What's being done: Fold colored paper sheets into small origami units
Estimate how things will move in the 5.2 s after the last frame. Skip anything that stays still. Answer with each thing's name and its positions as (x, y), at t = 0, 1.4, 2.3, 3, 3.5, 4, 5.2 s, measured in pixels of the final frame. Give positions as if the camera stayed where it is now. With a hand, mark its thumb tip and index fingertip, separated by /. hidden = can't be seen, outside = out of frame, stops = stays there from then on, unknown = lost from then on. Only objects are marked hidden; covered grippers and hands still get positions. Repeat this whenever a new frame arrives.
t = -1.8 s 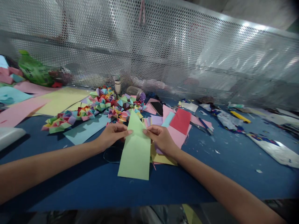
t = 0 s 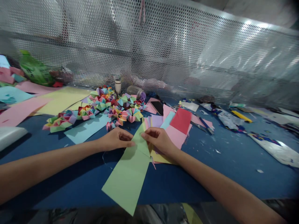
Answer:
light green paper sheet: (130, 171) (123, 176) (129, 167) (132, 161) (134, 156) (138, 150) (140, 154)
left hand: (136, 146)/(139, 144) (136, 150)/(140, 149) (135, 141)/(137, 140) (136, 137)/(133, 140) (135, 135)/(136, 136) (134, 131)/(133, 133) (130, 135)/(135, 133)
right hand: (141, 137)/(144, 139) (146, 130)/(146, 131) (142, 134)/(145, 140) (142, 133)/(146, 141) (142, 133)/(144, 138) (142, 134)/(143, 133) (143, 132)/(143, 130)

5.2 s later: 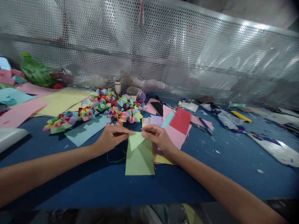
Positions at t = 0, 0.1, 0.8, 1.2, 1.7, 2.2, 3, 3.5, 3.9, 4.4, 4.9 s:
light green paper sheet: (140, 154) (141, 156) (145, 164) (144, 163) (139, 159) (140, 164) (138, 174) (143, 162) (142, 156) (141, 144) (149, 123)
left hand: (130, 135)/(134, 133) (130, 135)/(135, 134) (136, 142)/(134, 145) (135, 141)/(134, 144) (134, 137)/(130, 142) (134, 142)/(131, 145) (137, 145)/(134, 148) (137, 140)/(130, 145) (136, 133)/(125, 142) (129, 121)/(130, 130) (134, 129)/(138, 137)
right hand: (143, 133)/(142, 131) (141, 136)/(142, 131) (139, 141)/(140, 133) (139, 137)/(140, 132) (143, 131)/(140, 128) (142, 136)/(144, 128) (137, 144)/(139, 135) (141, 137)/(143, 130) (143, 132)/(144, 129) (146, 131)/(147, 124) (160, 122)/(162, 119)

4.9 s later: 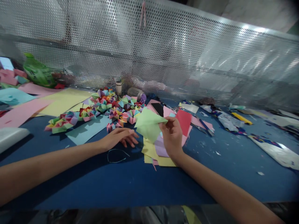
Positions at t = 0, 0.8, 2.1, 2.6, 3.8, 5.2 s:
light green paper sheet: (149, 124) (136, 136) (145, 158) (145, 155) (136, 138) (136, 138)
left hand: (135, 130)/(138, 138) (134, 136)/(135, 131) (139, 144)/(137, 145) (137, 140)/(136, 142) (118, 138)/(133, 134) (127, 165)/(135, 138)
right hand: (160, 123)/(163, 120) (147, 143)/(140, 136) (140, 143)/(141, 144) (140, 140)/(139, 141) (140, 145)/(134, 133) unknown

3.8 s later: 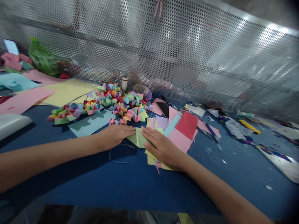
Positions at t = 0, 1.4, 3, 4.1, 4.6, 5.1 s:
light green paper sheet: (140, 138) (141, 138) (141, 138) (152, 124) (155, 141) (145, 178)
left hand: (122, 135)/(137, 133) (130, 166)/(139, 137) (128, 170)/(141, 148) (142, 124)/(138, 121) (141, 131)/(140, 130) (143, 143)/(143, 145)

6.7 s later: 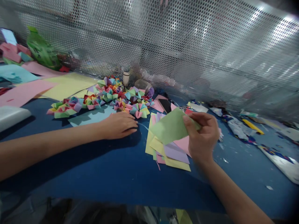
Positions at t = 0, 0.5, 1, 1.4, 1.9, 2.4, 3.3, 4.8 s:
light green paper sheet: (172, 126) (155, 135) (152, 147) (150, 145) (141, 154) (159, 170) (158, 168) (161, 154)
light green paper offcut: hidden hidden hidden hidden hidden (121, 167) (122, 167) (131, 159)
left hand: (135, 134)/(141, 132) (150, 145)/(149, 134) (148, 138)/(152, 127) (146, 135)/(153, 130) (148, 135)/(145, 134) (146, 149)/(143, 146) (146, 147)/(143, 146) (146, 142)/(143, 138)
right hand: (184, 119)/(192, 115) (155, 159)/(148, 157) (151, 141)/(155, 134) (151, 139)/(154, 142) (154, 142)/(154, 142) (145, 150)/(146, 149) (146, 146)/(146, 148) (152, 135)/(151, 138)

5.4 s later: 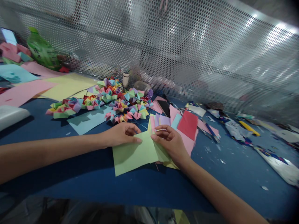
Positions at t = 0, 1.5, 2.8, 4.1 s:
light green paper sheet: (160, 151) (154, 154) (147, 141) (147, 137)
light green paper offcut: (133, 155) (134, 146) (128, 153) (128, 153)
left hand: (143, 142)/(140, 137) (144, 149)/(144, 151) (144, 132)/(152, 134) (144, 139)/(145, 137)

